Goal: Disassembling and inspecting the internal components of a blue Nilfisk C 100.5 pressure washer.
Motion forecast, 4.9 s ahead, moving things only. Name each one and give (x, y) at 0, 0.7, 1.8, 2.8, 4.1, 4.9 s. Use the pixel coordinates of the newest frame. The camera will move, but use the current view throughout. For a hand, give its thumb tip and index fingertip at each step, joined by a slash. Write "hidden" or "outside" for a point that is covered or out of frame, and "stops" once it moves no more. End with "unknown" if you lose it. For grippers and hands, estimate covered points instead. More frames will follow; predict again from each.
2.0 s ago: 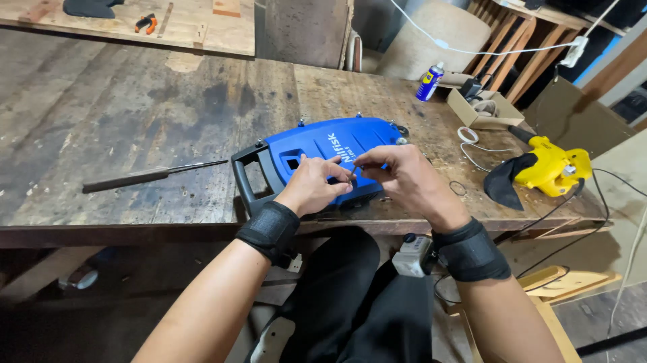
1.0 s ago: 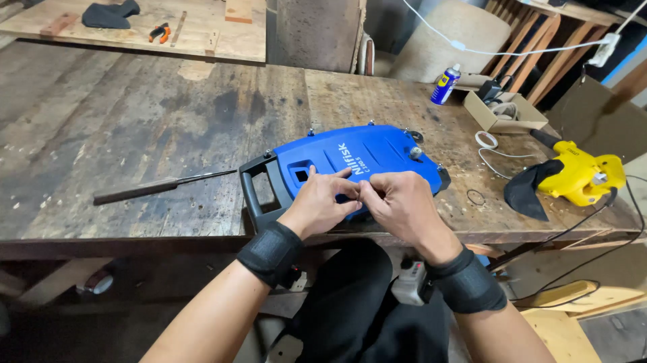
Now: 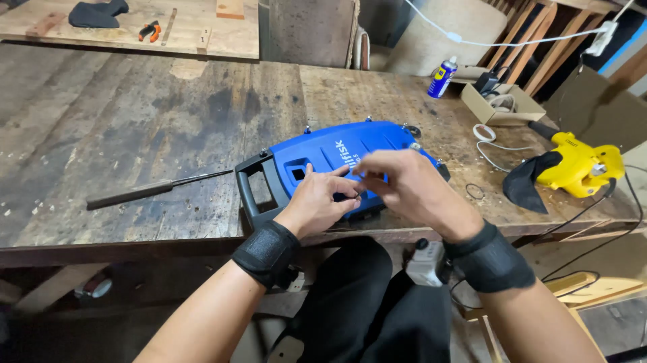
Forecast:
left hand: (354, 203)/(355, 205) (353, 204)/(355, 205) (352, 239)/(352, 150) (353, 205)/(354, 203) stops
right hand: (364, 186)/(357, 173) (370, 185)/(367, 171) (353, 175)/(363, 180) (362, 181)/(371, 189) (356, 183)/(365, 191) (350, 179)/(370, 182)

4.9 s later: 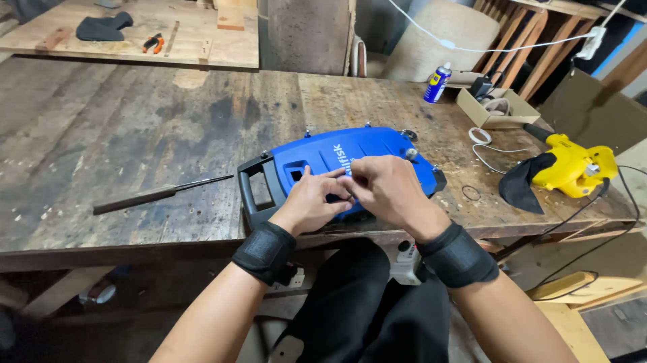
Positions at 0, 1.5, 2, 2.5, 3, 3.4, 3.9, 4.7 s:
small black hex key: hidden hidden hidden hidden (346, 186) hidden hidden (382, 173)
left hand: (347, 209)/(351, 203) (351, 240)/(325, 145) (352, 243)/(328, 146) (352, 202)/(353, 193) (351, 202)/(346, 204) (348, 204)/(350, 198) (351, 202)/(350, 196) (338, 223)/(352, 174)
right hand: (344, 182)/(363, 185) (337, 177)/(343, 184) (335, 176)/(345, 186) (343, 178)/(341, 175) (352, 185)/(340, 175) (351, 184)/(354, 182) (353, 191)/(350, 182) (388, 161)/(389, 154)

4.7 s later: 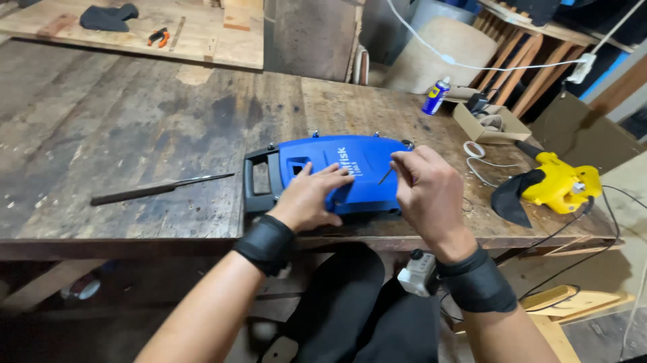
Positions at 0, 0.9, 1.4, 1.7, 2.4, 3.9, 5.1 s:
small black hex key: (386, 175) (402, 194) (404, 193) (402, 193) (402, 196) (403, 193) hidden
left hand: (337, 224)/(352, 175) (399, 192)/(399, 188) (399, 208)/(395, 201) (395, 210)/(392, 202) stops
right hand: (393, 164)/(394, 157) (412, 190)/(411, 181) (413, 190)/(410, 179) (416, 199)/(403, 181) (401, 188)/(397, 177) (406, 183)/(404, 176) (397, 177)/(407, 182)

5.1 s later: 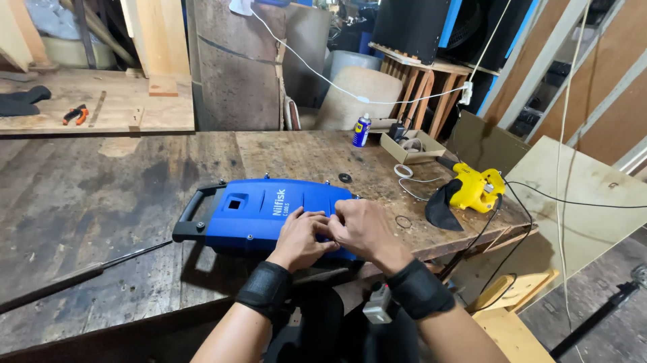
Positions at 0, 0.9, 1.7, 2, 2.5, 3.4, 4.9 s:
blue Nilfisk pressure washer: (275, 217) (275, 220) (277, 220) (275, 221) (277, 220) (260, 220) (277, 218)
left hand: (336, 250)/(334, 239) (337, 250)/(332, 240) (338, 250)/(337, 243) (338, 251)/(335, 246) (339, 251)/(335, 245) (324, 249)/(325, 230) (344, 244)/(338, 236)
right hand: (332, 217)/(342, 220) (336, 236)/(337, 226) (334, 214)/(334, 217) (346, 230)/(339, 219) (341, 225)/(350, 229) (317, 232)/(325, 231) (339, 226)/(344, 221)

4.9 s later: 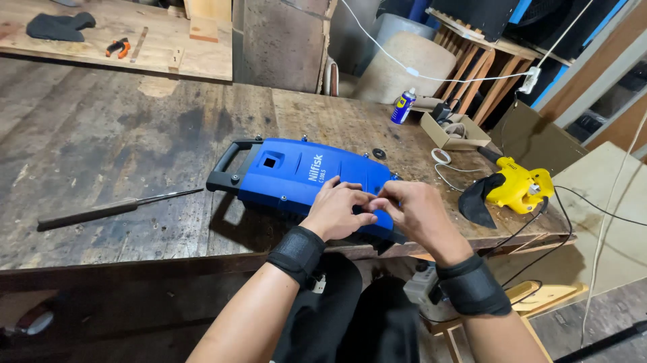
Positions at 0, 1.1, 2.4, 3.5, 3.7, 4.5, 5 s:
blue Nilfisk pressure washer: (310, 184) (303, 187) (319, 187) (322, 187) (324, 186) (331, 182) (333, 183)
small black hex key: hidden hidden (381, 216) (355, 228) (358, 227) (359, 231) (360, 233)
left hand: (375, 221)/(369, 212) (366, 226)/(367, 211) (312, 223)/(329, 198) (346, 242)/(346, 234) (346, 241)/(346, 235) (340, 241)/(347, 237) (340, 243)/(345, 238)
right hand: (375, 202)/(381, 198) (367, 205)/(377, 212) (396, 207)/(400, 217) (362, 223)/(365, 222) (365, 222)/(367, 222) (361, 225)/(364, 222) (361, 223)/(362, 217)

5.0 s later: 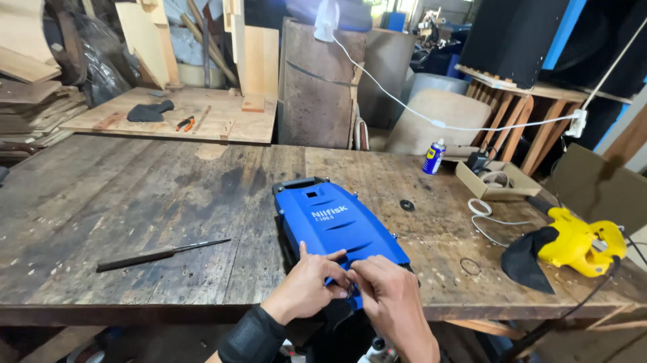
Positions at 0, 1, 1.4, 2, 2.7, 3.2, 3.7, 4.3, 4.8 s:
blue Nilfisk pressure washer: (335, 234) (330, 235) (326, 232) (324, 233) (317, 229) (313, 235) (313, 237) (315, 236) (320, 237)
right hand: (353, 277)/(355, 271) (382, 300)/(349, 270) (380, 312)/(365, 281) (379, 304)/(356, 277) (341, 263)/(345, 256) (345, 277)/(354, 276) (342, 288)/(340, 264) (337, 259)/(346, 266) (347, 272)/(363, 274)

